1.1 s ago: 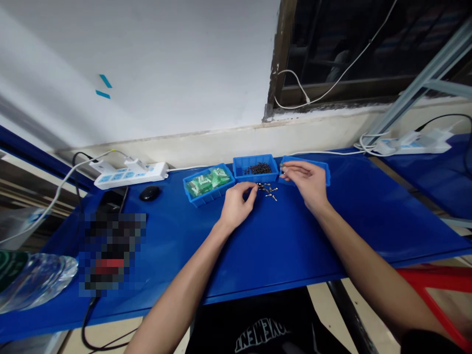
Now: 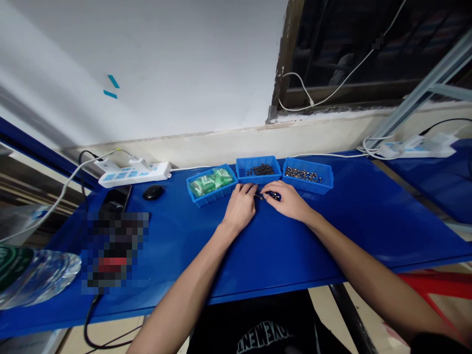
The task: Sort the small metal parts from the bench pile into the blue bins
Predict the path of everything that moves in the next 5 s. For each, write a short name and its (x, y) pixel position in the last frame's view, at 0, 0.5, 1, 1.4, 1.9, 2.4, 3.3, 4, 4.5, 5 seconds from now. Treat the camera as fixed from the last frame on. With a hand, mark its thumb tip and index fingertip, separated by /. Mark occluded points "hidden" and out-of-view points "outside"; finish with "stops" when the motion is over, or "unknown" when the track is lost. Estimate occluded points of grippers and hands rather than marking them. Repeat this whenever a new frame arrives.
left hand: (249, 196)/(258, 186) (257, 200)/(262, 197) (267, 205)/(267, 198) (261, 207)/(263, 200) (255, 207)/(259, 206) (254, 203)/(260, 197) (264, 193)/(258, 191) (259, 204)/(263, 204) (260, 201)/(264, 201) (267, 206)/(268, 207)
right hand: (264, 195)/(258, 196) (270, 200)/(264, 198) (275, 203)/(271, 200) (275, 184)/(277, 181) (288, 171)/(285, 167) (280, 177)/(277, 174) (264, 198)/(263, 194) (279, 189)/(273, 183) (274, 197)/(270, 196) (295, 167)/(293, 164)

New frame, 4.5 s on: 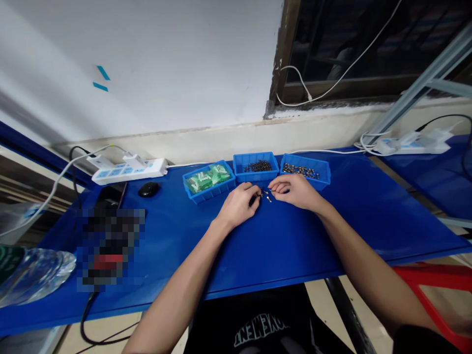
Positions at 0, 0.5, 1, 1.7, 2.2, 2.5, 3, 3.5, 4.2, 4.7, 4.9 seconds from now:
left hand: (257, 197)/(262, 197) (265, 203)/(266, 203) (262, 192)/(261, 191) (255, 198)/(257, 198) (254, 198)/(258, 197) (259, 188)/(255, 187) (259, 189)/(263, 188) (259, 197)/(266, 192) (263, 182)/(255, 185) (249, 194)/(253, 194) (256, 190)/(255, 190)
right hand: (271, 193)/(267, 192) (292, 163)/(291, 159) (269, 194)/(262, 191) (289, 161)/(291, 160) (280, 169)/(279, 167) (264, 188)/(262, 184) (265, 185)/(265, 181) (289, 164)/(288, 161) (262, 189)/(262, 186) (297, 159)/(295, 155) (278, 169)/(277, 166)

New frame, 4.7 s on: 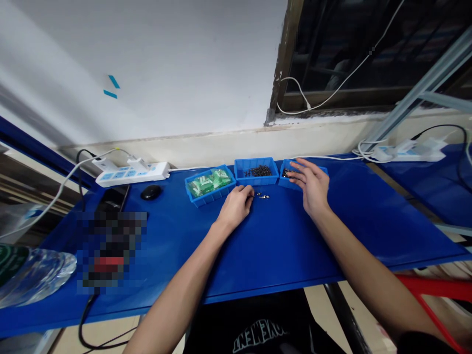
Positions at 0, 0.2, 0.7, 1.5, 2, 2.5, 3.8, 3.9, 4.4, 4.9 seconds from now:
left hand: (249, 198)/(254, 198) (257, 194)/(256, 195) (266, 189)/(254, 188) (252, 198)/(254, 201) (266, 193)/(257, 191) (268, 191)/(255, 189) (260, 202)/(262, 201) (259, 202)/(261, 204) (253, 197)/(256, 200) (259, 201)/(267, 195)
right hand: (297, 165)/(295, 161) (278, 174)/(277, 172) (262, 196)/(262, 191) (301, 163)/(298, 160) (267, 191)/(266, 186) (261, 202)/(266, 196) (277, 174)/(279, 171) (275, 177)/(277, 175) (265, 205)/(259, 202) (273, 191)/(269, 188)

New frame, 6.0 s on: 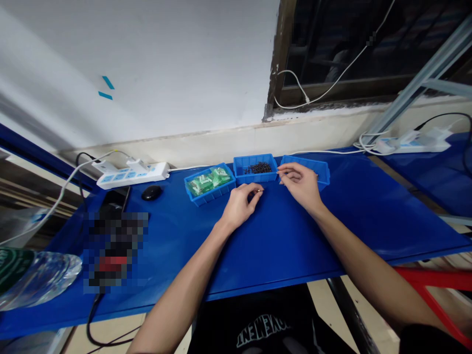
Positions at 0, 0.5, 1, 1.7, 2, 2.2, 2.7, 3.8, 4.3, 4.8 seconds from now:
bunch of black screws: (259, 168) (259, 168) (259, 168) (259, 168) (259, 168) (259, 168) (260, 167) (266, 185) (270, 196) (270, 196)
left hand: (261, 193)/(264, 193) (261, 186)/(257, 188) (263, 188)/(260, 189) (251, 195)/(255, 198) (247, 199)/(251, 203) (246, 199)/(248, 202) (246, 179)/(252, 173) (253, 193)/(260, 181) (251, 193)/(266, 180) (249, 175)/(256, 177)
right hand: (278, 174)/(276, 170) (261, 193)/(262, 190) (261, 192)/(262, 189) (273, 172)/(272, 174) (256, 193)/(261, 199) (257, 191)/(262, 199) (270, 179)/(272, 188) (274, 184)/(284, 186) (277, 182)/(291, 183) (291, 184)/(297, 157)

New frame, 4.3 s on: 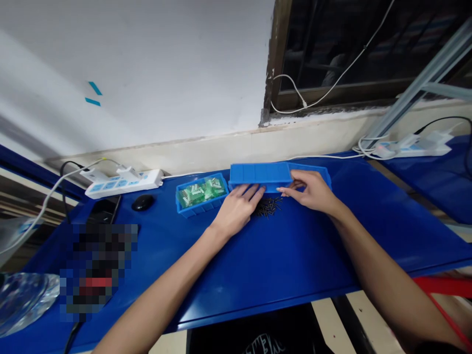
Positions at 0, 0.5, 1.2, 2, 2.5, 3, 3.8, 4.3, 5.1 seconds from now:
blue plastic bin: (308, 176) (304, 178) (307, 171) (246, 180) (259, 180) (265, 167) (298, 171) stops
bunch of silver metal parts: (299, 180) (299, 179) hidden hidden hidden (264, 205) stops
left hand: (248, 202)/(263, 188) (246, 182)/(253, 184) (249, 185)/(257, 185) (262, 196)/(237, 153) (269, 201)/(243, 157) (277, 182)/(247, 145) (267, 197)/(261, 178) (267, 198)/(261, 179) (221, 213)/(221, 222)
right hand: (275, 192)/(289, 192) (290, 191)/(295, 163) (304, 183)/(304, 153) (280, 177)/(280, 187) (277, 175)/(278, 186) unknown

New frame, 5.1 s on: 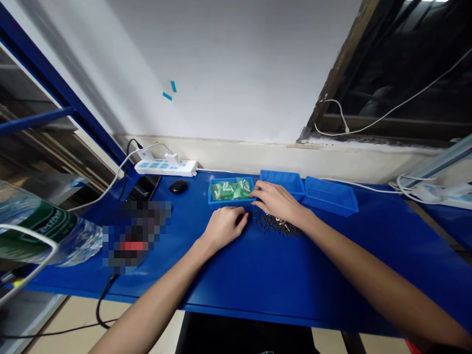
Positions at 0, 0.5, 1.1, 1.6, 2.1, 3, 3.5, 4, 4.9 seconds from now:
blue plastic bin: (232, 194) (249, 185) (260, 188) (288, 192) (250, 176) (234, 188) stops
bunch of green plastic packets: (232, 190) (250, 180) (274, 190) (292, 220) (279, 207) (280, 213) (272, 210) (273, 211) (277, 210)
left hand: (246, 214)/(244, 223) (264, 213)/(261, 212) (276, 213)/(259, 178) (284, 217)/(275, 168) (257, 186)/(233, 156) (239, 198)/(243, 200) (252, 202)/(259, 194) (259, 203)/(260, 196) (260, 223)/(255, 230)
right hand: (254, 203)/(250, 203) (275, 198)/(273, 198) (294, 187)/(284, 177) (304, 208)/(297, 199) (272, 207)/(267, 193) (257, 192)/(251, 188) (274, 217)/(264, 207) (277, 220)/(268, 214) (289, 213)/(282, 209)

